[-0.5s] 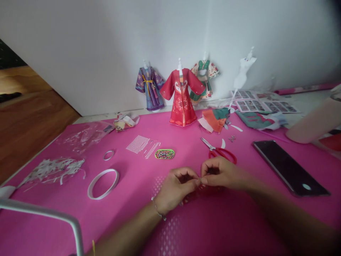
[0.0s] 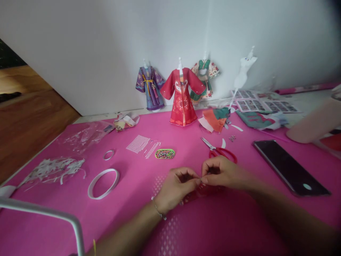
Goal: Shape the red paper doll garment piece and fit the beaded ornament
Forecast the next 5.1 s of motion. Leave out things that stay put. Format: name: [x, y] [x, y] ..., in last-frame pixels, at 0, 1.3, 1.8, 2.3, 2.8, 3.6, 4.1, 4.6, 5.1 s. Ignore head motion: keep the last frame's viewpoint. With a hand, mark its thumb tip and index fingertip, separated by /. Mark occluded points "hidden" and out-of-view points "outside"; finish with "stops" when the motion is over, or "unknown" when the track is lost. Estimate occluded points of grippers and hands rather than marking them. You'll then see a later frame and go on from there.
red paper doll garment piece: [203, 191] [204, 192] [202, 192] [200, 193] [199, 191] [202, 188] [194, 184] [188, 189] [191, 192]
left hand: [202, 181]/[198, 184] [202, 181]/[199, 183] [202, 181]/[199, 183] [200, 180]/[200, 181] [199, 178]/[198, 177] [199, 173]/[198, 177] [191, 170]/[190, 171] [185, 179]/[185, 179] [190, 183]/[187, 185]
right hand: [202, 183]/[207, 183] [202, 184]/[207, 183] [201, 181]/[206, 184] [199, 179]/[207, 182] [196, 178]/[204, 180] [199, 173]/[205, 174] [192, 169]/[198, 171] [187, 177]/[192, 179] [188, 183]/[193, 184]

